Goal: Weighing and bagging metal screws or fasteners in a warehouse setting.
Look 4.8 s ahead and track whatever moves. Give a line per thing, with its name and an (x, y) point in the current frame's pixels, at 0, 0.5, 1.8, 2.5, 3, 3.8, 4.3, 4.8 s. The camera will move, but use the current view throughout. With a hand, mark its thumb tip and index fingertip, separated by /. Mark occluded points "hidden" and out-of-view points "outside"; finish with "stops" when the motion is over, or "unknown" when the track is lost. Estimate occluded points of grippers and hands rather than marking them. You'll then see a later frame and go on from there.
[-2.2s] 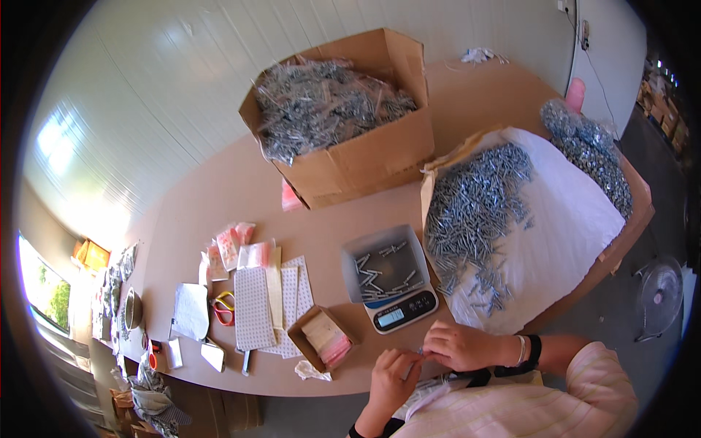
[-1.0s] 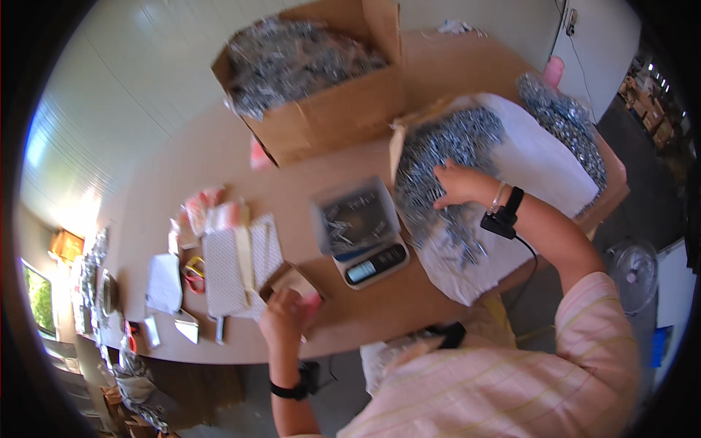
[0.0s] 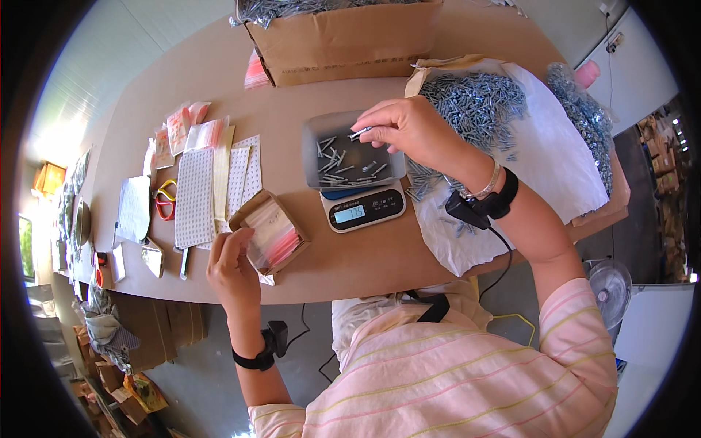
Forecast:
gray translucent plastic tray: (353, 151) (353, 151) (351, 206) (345, 230) (389, 218) (508, 110) (508, 110) (502, 107)
small clear zip bag: (252, 232) (291, 265) (349, 244) (354, 245) (354, 252) (352, 267) (349, 270) (347, 264)
pinch of metal screws: (360, 132) (406, 127) hidden hidden hidden hidden hidden hidden
left hand: (240, 248)/(248, 234) (289, 267)/(283, 273) (364, 245)/(353, 241) (377, 236)/(361, 225) (372, 249)/(351, 233) (364, 275)/(353, 258) (356, 280)/(347, 258) (333, 275)/(339, 255)
right hand: (367, 137)/(357, 130) (407, 133)/(405, 126) (365, 228)/(365, 139) (370, 309)/(357, 229) (428, 293)/(442, 231) (486, 129)/(531, 124) (480, 132)/(516, 119) (536, 130)/(520, 124)

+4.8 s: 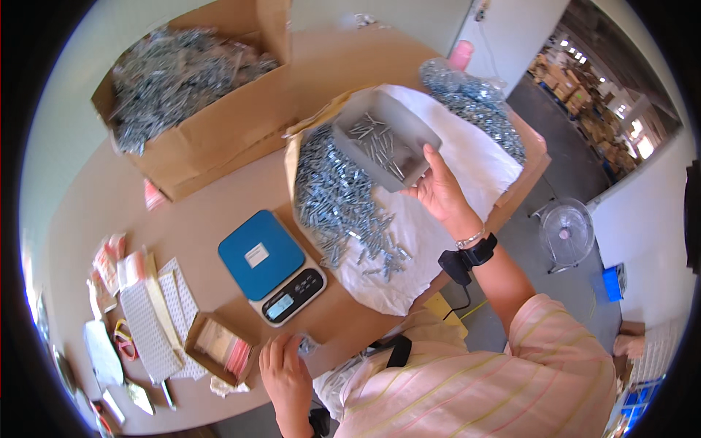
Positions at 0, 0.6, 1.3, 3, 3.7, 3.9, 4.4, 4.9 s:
gray translucent plastic tray: (386, 138) (260, 242) stops
small clear zip bag: (303, 345) (333, 335) (331, 331) hidden hidden hidden hidden hidden
small clear zip bag: hidden hidden hidden hidden (220, 363) (239, 374) (291, 366) (302, 357)
pinch of metal screws: hidden hidden hidden hidden hidden hidden (343, 186) (277, 241)
left hand: (296, 359)/(292, 340) (327, 347)/(325, 343) (325, 347)/(323, 344) (239, 348)/(237, 351) (217, 358)/(216, 361) (229, 367)/(225, 378) (288, 368)/(281, 374) (304, 358)/(285, 351)
right hand: (427, 145)/(411, 144) (334, 346)/(312, 319) (350, 325)/(347, 319) (345, 216)/(336, 193) (296, 200)/(290, 192) (323, 211)/(311, 189) (345, 188)/(340, 185) (274, 228)/(258, 216)

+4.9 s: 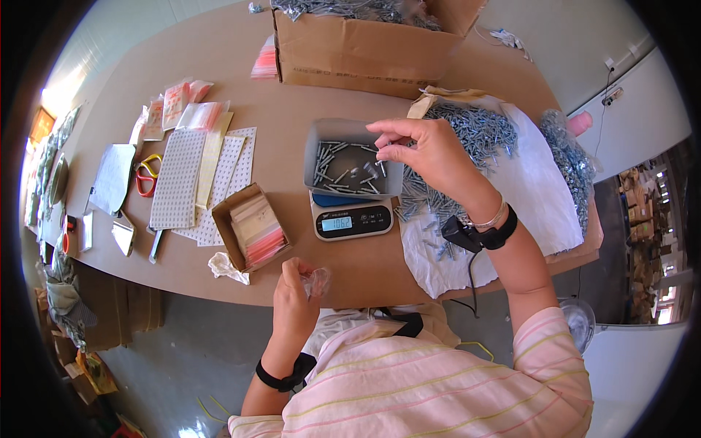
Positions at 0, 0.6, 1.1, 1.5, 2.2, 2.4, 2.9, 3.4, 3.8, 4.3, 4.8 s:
gray translucent plastic tray: (353, 160) (353, 160) (353, 160) (353, 160) (353, 160) (353, 160) (367, 208) (337, 235) (332, 245) (347, 240) (516, 201)
small clear zip bag: (317, 284) (317, 282) (313, 289) (315, 280) (336, 287) (320, 267) (331, 251) (345, 249) (342, 248) (335, 258) (334, 272)
left hand: (316, 287)/(306, 269) (329, 283)/(318, 272) (325, 287)/(313, 274) (335, 284)/(318, 271) (358, 295)/(347, 282) (341, 265)/(327, 260) (346, 252)/(332, 249) (358, 254)/(343, 248) (361, 249)/(345, 238) (357, 253)/(338, 239) (356, 272)/(332, 262)
right hand: (384, 151)/(375, 134) (391, 163)/(387, 146) (373, 181)/(369, 175) (397, 179)/(402, 163) (367, 238)/(369, 227) (397, 136)/(404, 140) (411, 193)/(425, 142) (343, 287)/(370, 192) (342, 322)/(361, 232) (370, 317)/(418, 225) (496, 211)/(533, 211)

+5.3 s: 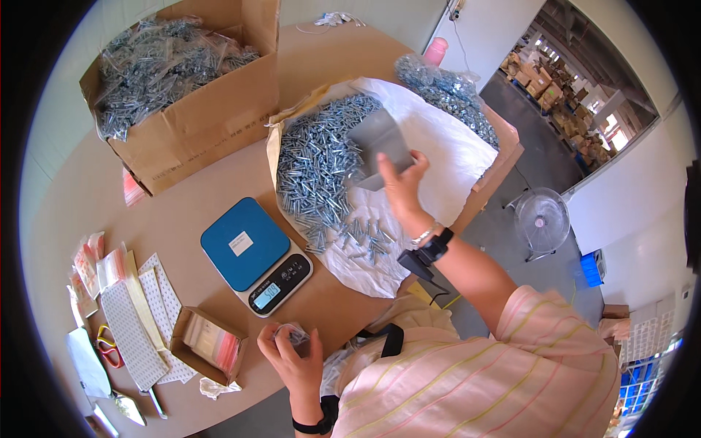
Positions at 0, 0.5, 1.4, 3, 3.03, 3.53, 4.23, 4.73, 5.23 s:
gray translucent plastic tray: (379, 148) (313, 173) (245, 236) stops
small clear zip bag: (296, 337) (297, 338) (316, 320) hidden hidden hidden hidden hidden hidden
small clear zip bag: hidden hidden hidden hidden hidden hidden (214, 349) (194, 352) (274, 366)
pinch of metal screws: hidden hidden hidden hidden hidden hidden (236, 249) (243, 224) (299, 156)
left hand: (312, 336)/(289, 328) (289, 353)/(288, 339) (305, 343)/(302, 337) (229, 374)/(202, 364) (230, 376)/(204, 367) (214, 360)/(196, 332) (222, 357)/(216, 354) (189, 356)/(191, 356) (270, 361)/(265, 363)
right hand: (375, 159)/(410, 150) (363, 151)/(349, 148) (337, 315)/(336, 310) (172, 121)/(174, 93) (178, 133)/(179, 104) (263, 257)/(248, 243) (244, 246)/(235, 242) (243, 213)/(237, 209) (299, 165)/(293, 153)

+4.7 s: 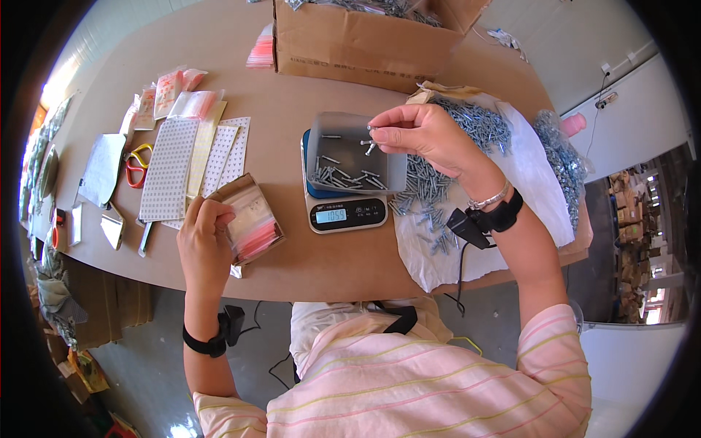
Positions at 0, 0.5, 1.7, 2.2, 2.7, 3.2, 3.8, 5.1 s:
gray translucent plastic tray: (356, 154) (356, 154) (356, 229) (345, 239) (349, 251) (525, 202) (516, 157) (356, 151)
small clear zip bag: (230, 216) (297, 277) (338, 249) (342, 246) (333, 257) (325, 267) (326, 271) (354, 275)
pinch of metal screws: (369, 143) (440, 127) hidden hidden hidden hidden hidden hidden
left hand: (222, 217)/(225, 218) (296, 270)/(290, 269) (352, 255)/(334, 243) (357, 249)/(340, 237) (358, 249)/(341, 234) (349, 261)/(322, 251) (348, 279)/(322, 253) (335, 284)/(337, 280)
right hand: (378, 134)/(370, 128) (437, 134)/(436, 121) (365, 277)/(381, 189) (358, 297)/(358, 230) (375, 322)/(379, 261) (507, 210)/(545, 208) (507, 165)/(537, 177) (376, 279)/(378, 274)

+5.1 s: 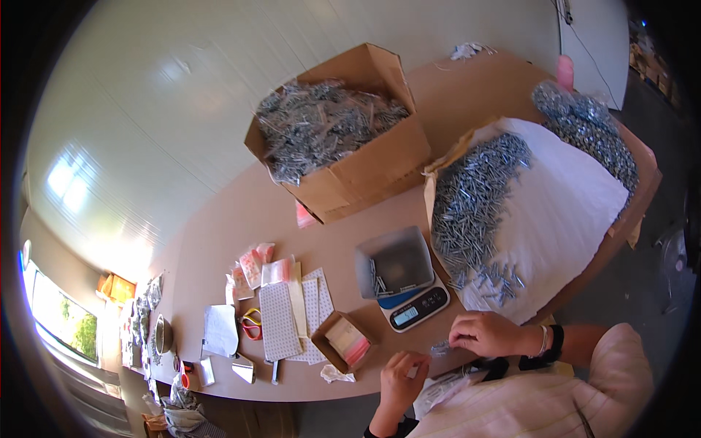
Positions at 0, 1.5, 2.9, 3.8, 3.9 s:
small clear zip bag: hidden hidden (332, 342) (334, 358) (337, 361)
pinch of metal screws: hidden (406, 180) (400, 234) hidden hidden
left hand: (426, 362)/(425, 359) (367, 347)/(361, 343) (330, 345)/(332, 337) (323, 354)/(321, 353) (325, 356)/(322, 357)
right hand: (454, 346)/(455, 342) (404, 192)/(404, 171) (401, 230)/(398, 225) (466, 268)/(458, 263) (467, 265)/(459, 261)

